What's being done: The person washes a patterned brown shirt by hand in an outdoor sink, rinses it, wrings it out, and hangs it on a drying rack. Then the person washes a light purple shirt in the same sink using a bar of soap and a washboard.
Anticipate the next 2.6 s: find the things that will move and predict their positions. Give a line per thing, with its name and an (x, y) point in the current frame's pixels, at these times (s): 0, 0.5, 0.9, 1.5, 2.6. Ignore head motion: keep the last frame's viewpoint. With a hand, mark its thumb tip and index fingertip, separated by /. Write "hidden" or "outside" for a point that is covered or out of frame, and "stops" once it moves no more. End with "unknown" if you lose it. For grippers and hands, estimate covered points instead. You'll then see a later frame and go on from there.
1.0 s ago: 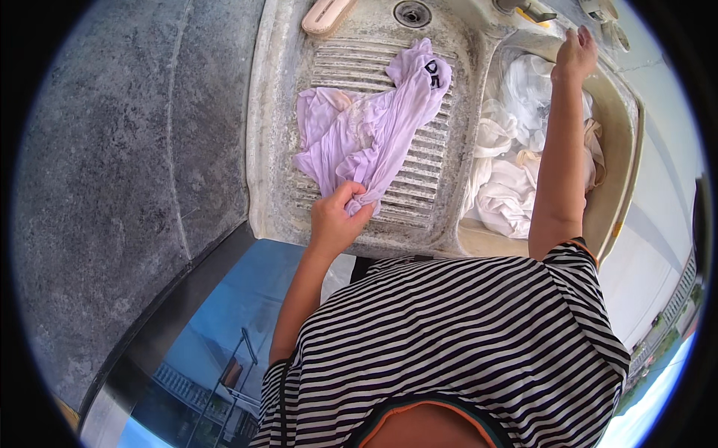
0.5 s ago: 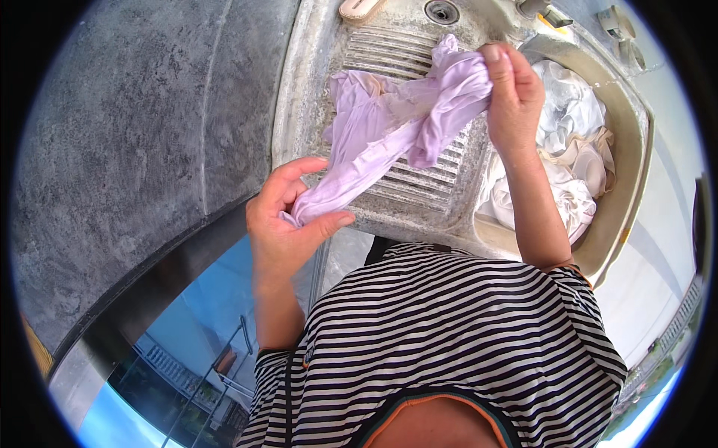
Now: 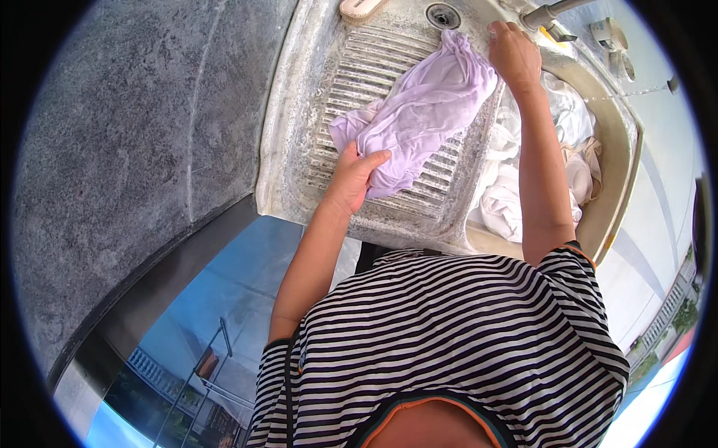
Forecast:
light purple shirt: (417, 114) (427, 131) (405, 113) (419, 143) (431, 112)
left hand: (387, 149)/(380, 129) (397, 206)/(394, 172) (364, 160)/(355, 152) (376, 185)/(373, 184) (366, 197)/(360, 183)
right hand: (492, 39)/(489, 26) (486, 48)/(482, 39) (436, 24)/(442, 5) (456, 70)/(449, 54) (354, 163)/(345, 128)

